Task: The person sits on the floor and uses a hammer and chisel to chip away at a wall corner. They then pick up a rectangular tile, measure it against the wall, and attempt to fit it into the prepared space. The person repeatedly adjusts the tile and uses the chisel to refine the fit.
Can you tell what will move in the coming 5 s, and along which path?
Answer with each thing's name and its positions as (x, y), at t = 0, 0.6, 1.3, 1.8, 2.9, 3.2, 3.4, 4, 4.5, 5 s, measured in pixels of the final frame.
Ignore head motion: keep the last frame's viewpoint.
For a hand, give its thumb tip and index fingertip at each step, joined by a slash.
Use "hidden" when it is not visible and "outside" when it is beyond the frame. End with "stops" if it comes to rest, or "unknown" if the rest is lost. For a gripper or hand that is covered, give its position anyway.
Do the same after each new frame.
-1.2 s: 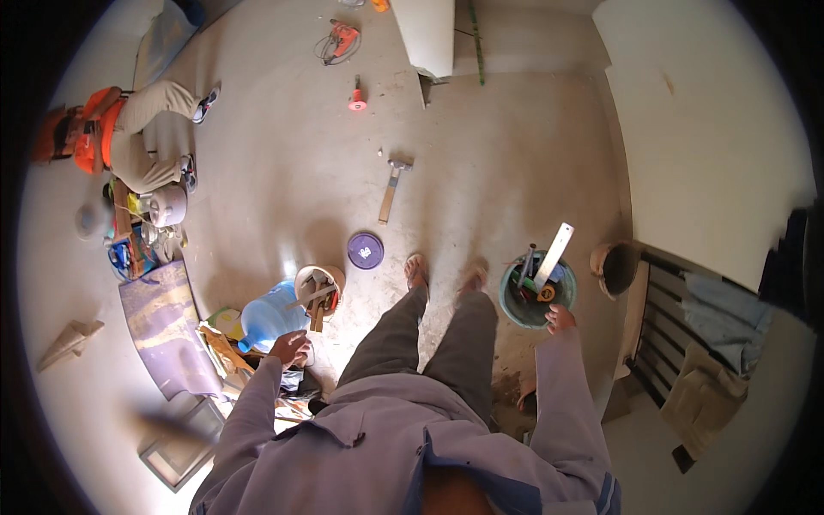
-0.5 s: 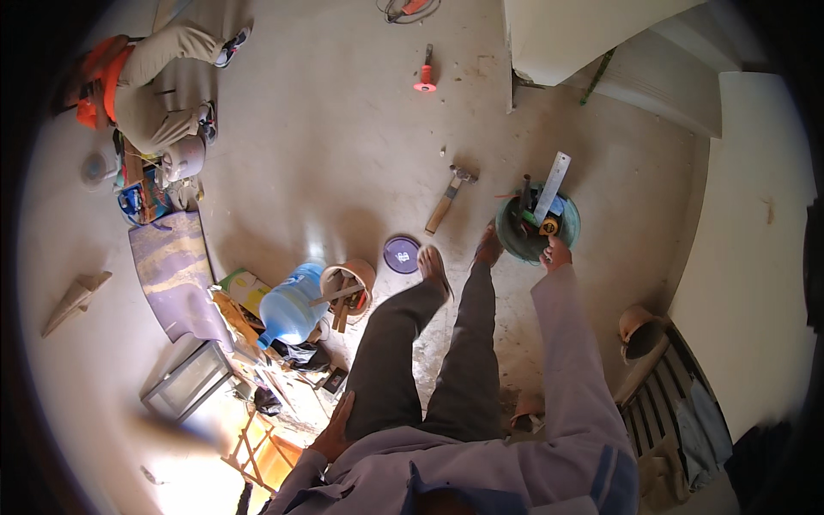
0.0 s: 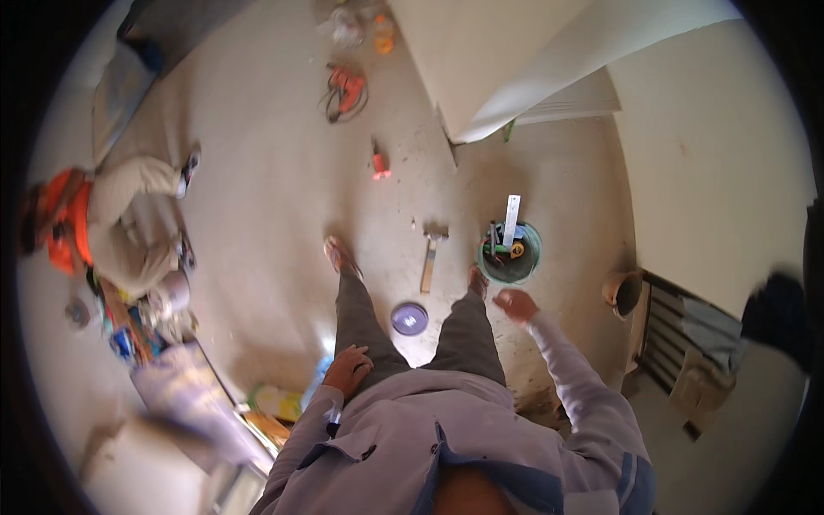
steel try square with green handle: (510, 227) (510, 227) (510, 227) (510, 227) (522, 247) (465, 177) (443, 141) (443, 140) (455, 140) (457, 142)
left hand: (369, 370)/(369, 367) (279, 272)/(281, 267) (217, 189)/(221, 195) (341, 208)/(344, 206) (402, 157)/(410, 156) (430, 141)/(462, 128) (443, 138)/(456, 132) (460, 132)/(466, 129) stops
right hand: (493, 303)/(498, 303) (360, 348)/(362, 349) (233, 273)/(224, 271) (476, 253)/(482, 252) (522, 267)/(524, 271) (461, 188)/(462, 189) (440, 152)/(442, 151) (434, 145)/(431, 145) (444, 141)/(441, 140) (448, 141)/(445, 140)

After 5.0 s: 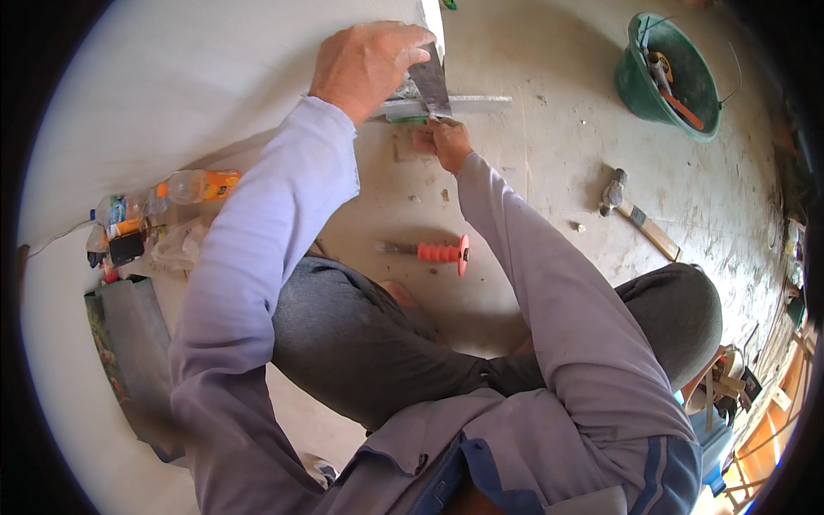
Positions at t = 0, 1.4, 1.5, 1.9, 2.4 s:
left hand: (422, 53)/(420, 39) (390, 52)/(415, 32) (398, 52)/(429, 32) (394, 62)/(427, 36) (397, 63)/(427, 36)
right hand: (428, 115)/(423, 122) (429, 113)/(446, 113) (441, 109)/(455, 110) (439, 112)/(451, 112) (445, 114)/(462, 114)

